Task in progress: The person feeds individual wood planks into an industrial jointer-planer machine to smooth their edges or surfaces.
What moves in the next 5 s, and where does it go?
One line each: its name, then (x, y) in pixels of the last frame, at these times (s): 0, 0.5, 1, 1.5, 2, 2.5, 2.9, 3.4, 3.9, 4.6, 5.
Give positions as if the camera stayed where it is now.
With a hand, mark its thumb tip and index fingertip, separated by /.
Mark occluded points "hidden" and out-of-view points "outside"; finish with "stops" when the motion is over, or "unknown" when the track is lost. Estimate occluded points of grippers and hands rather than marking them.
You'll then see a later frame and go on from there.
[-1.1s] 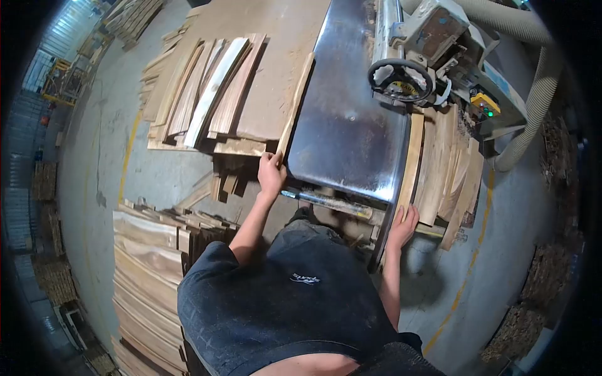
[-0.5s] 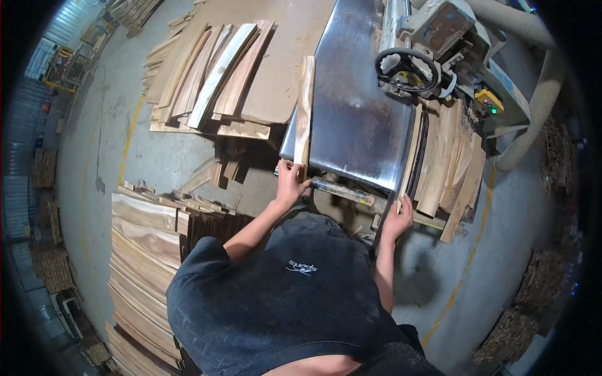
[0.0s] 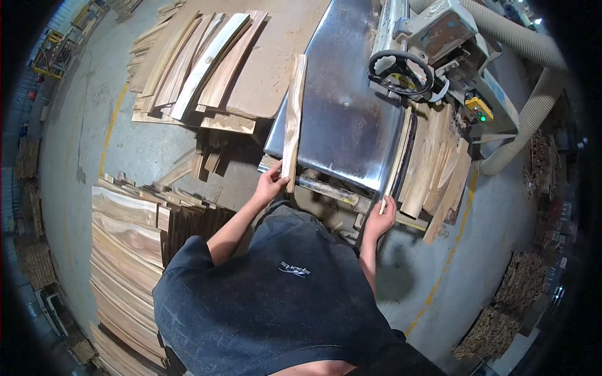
narrow brown-grained plank: (294, 120) (304, 103) (340, 27) outside stops
pale white plank with a knot: (206, 63) (206, 63) (206, 63) (206, 63) (206, 63) (210, 60) (255, 97) (328, 135) (350, 156) (387, 136) (389, 123)
left hand: (288, 180)/(283, 160) (275, 152)/(276, 148) (327, 61)/(321, 53) (357, 131)/(357, 115) (278, 93)/(277, 76) (212, 78)/(196, 68) (253, 104)/(254, 103) (323, 145)/(323, 136) (352, 184)/(343, 166) (388, 127)/(388, 113) (318, 74)/(317, 69)
right hand: (382, 204)/(387, 198) (382, 204)/(387, 198) (382, 204)/(387, 198) (383, 203)/(388, 198) (382, 204)/(388, 198) (382, 204)/(388, 198) (382, 202)/(387, 197) (326, 204)/(341, 187) (332, 224)/(343, 209) (373, 162)/(366, 166) (383, 137)/(370, 145)

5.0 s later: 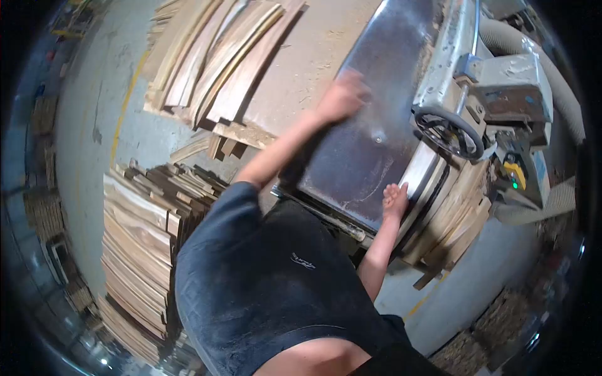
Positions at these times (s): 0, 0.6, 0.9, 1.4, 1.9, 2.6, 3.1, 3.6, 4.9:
pale white plank with a knot: (419, 169) (431, 155) hidden hidden hidden hidden hidden hidden hidden
tan medium-width plank: (232, 59) (232, 59) (237, 62) (366, 196) (407, 186) (422, 163) hidden hidden hidden
wide brown board: hidden hidden hidden (229, 60) (229, 60) (231, 49) (232, 55) (272, 170) (409, 153)
left hand: (354, 102)/(355, 95) (234, 100)/(206, 77) (236, 110)/(224, 102) (354, 233)/(351, 211) (397, 205)/(402, 182) (234, 73)/(216, 60) (209, 125)/(208, 98) (263, 218)/(247, 195) (360, 143)/(363, 124)
right hand: (407, 182)/(392, 184) (398, 174)/(393, 173) (371, 216)/(368, 212) (345, 253)/(340, 250) (377, 217)/(363, 221) (411, 168)/(399, 171) (386, 192)/(381, 191) (330, 244)/(335, 228) (402, 191)/(387, 195)

